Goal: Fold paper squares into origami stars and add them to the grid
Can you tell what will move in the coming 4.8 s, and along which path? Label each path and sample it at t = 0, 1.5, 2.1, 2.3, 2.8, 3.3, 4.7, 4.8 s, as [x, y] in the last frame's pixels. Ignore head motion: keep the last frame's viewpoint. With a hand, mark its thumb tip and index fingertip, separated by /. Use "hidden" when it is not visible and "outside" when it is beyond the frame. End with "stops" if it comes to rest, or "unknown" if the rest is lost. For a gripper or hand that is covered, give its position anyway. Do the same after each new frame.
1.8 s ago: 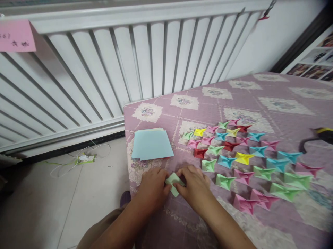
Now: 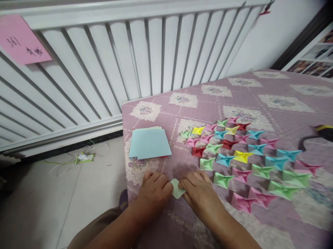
left hand: [168, 185]/[167, 192] [167, 189]/[165, 194] [168, 187]/[165, 190] [168, 186]/[165, 190] [168, 187]/[165, 190] [171, 191]/[176, 190] [167, 187]/[172, 176] [166, 187]/[170, 173]
right hand: [187, 187]/[181, 190] [183, 189]/[185, 196] [182, 189]/[186, 196] [182, 188]/[186, 197] [182, 188]/[187, 196] [184, 188]/[184, 192] [173, 217]/[170, 198] [174, 218]/[170, 199]

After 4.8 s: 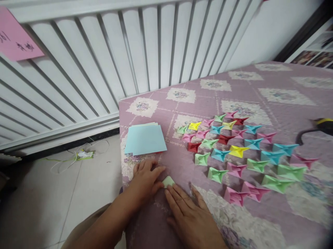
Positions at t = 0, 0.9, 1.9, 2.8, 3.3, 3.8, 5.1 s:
light green folded paper: [168, 182] [170, 184] [169, 184] [169, 170] [173, 165] [173, 169] [172, 171]
left hand: [160, 182]/[165, 168] [156, 184]/[164, 167] [156, 183]/[164, 167] [161, 172]/[163, 157] [171, 164]/[174, 159] [172, 165]/[172, 163] [169, 166]/[167, 167]
right hand: [167, 211]/[164, 193] [185, 211]/[177, 196] [184, 199]/[178, 187] [172, 173]/[179, 178] [171, 166]/[171, 169] [171, 161]/[175, 170] [173, 162]/[169, 169]

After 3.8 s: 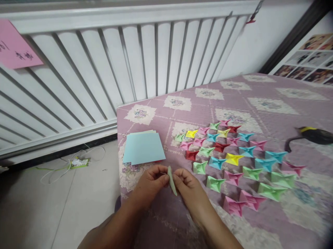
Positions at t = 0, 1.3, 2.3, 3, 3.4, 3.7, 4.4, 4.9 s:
left hand: [171, 176]/[171, 172] [168, 177]/[166, 177] [167, 179]/[172, 180] [170, 189]/[176, 189] [167, 186]/[175, 188] [167, 182]/[171, 187] [170, 180]/[170, 180] [167, 176]/[168, 181]
right hand: [170, 172]/[174, 181] [172, 172]/[169, 179] [174, 178]/[173, 180] [178, 178]/[178, 182] [179, 181]/[173, 184] [177, 188]/[166, 185] [169, 185]/[167, 187] [171, 179]/[171, 185]

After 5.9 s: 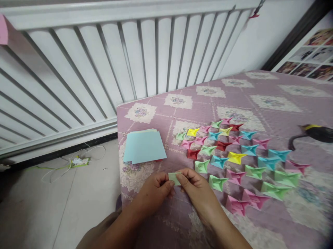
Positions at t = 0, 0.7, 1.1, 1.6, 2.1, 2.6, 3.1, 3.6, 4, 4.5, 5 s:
light green folded paper: [174, 178] [176, 176] [176, 176] [172, 182] [175, 182] [171, 191] [168, 190] stops
left hand: [173, 182]/[173, 191] [174, 181]/[173, 191] [175, 182]/[173, 189] [168, 174]/[165, 182] [171, 187]/[169, 194] [166, 186]/[168, 188] [163, 186]/[165, 188] [163, 186]/[165, 186] [165, 185]/[164, 185] [163, 185]/[165, 186] [162, 187]/[165, 188]
right hand: [176, 173]/[176, 180] [179, 168]/[179, 178] [178, 167]/[180, 178] [172, 170]/[176, 182] [176, 173]/[176, 179] [173, 182]/[170, 184] [173, 189]/[170, 188] [172, 187]/[172, 188] [171, 186]/[172, 187] [171, 187]/[171, 188] [173, 188]/[173, 191]

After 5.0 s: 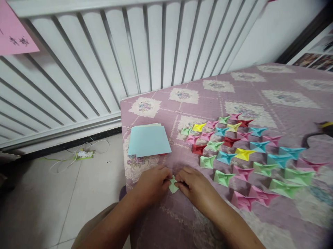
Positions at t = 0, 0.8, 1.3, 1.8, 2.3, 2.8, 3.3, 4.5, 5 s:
left hand: [167, 180]/[170, 181] [166, 184]/[168, 188] [167, 189]/[171, 190] [169, 191]/[173, 188] [168, 190]/[172, 186] [169, 199]/[173, 185] [168, 199]/[172, 186] [167, 183]/[166, 180] [168, 185]/[168, 181]
right hand: [178, 182]/[178, 184] [178, 182]/[179, 189] [179, 187]/[178, 192] [180, 187]/[174, 187] [183, 193]/[172, 185] [185, 191]/[174, 183] [185, 193]/[174, 182] [177, 182]/[177, 176] [177, 184]/[178, 182]

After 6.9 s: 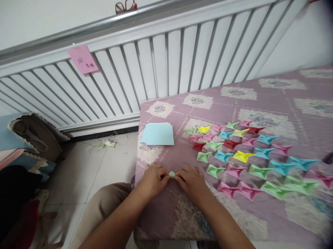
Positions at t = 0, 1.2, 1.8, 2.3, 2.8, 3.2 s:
left hand: [168, 175]/[168, 180] [168, 177]/[165, 176] [168, 176]/[163, 172] [167, 174]/[163, 174] stops
right hand: [176, 175]/[175, 178] [176, 172]/[179, 177] [174, 177]/[170, 169] [168, 194]/[166, 172] [169, 193]/[166, 173] [172, 194]/[169, 173]

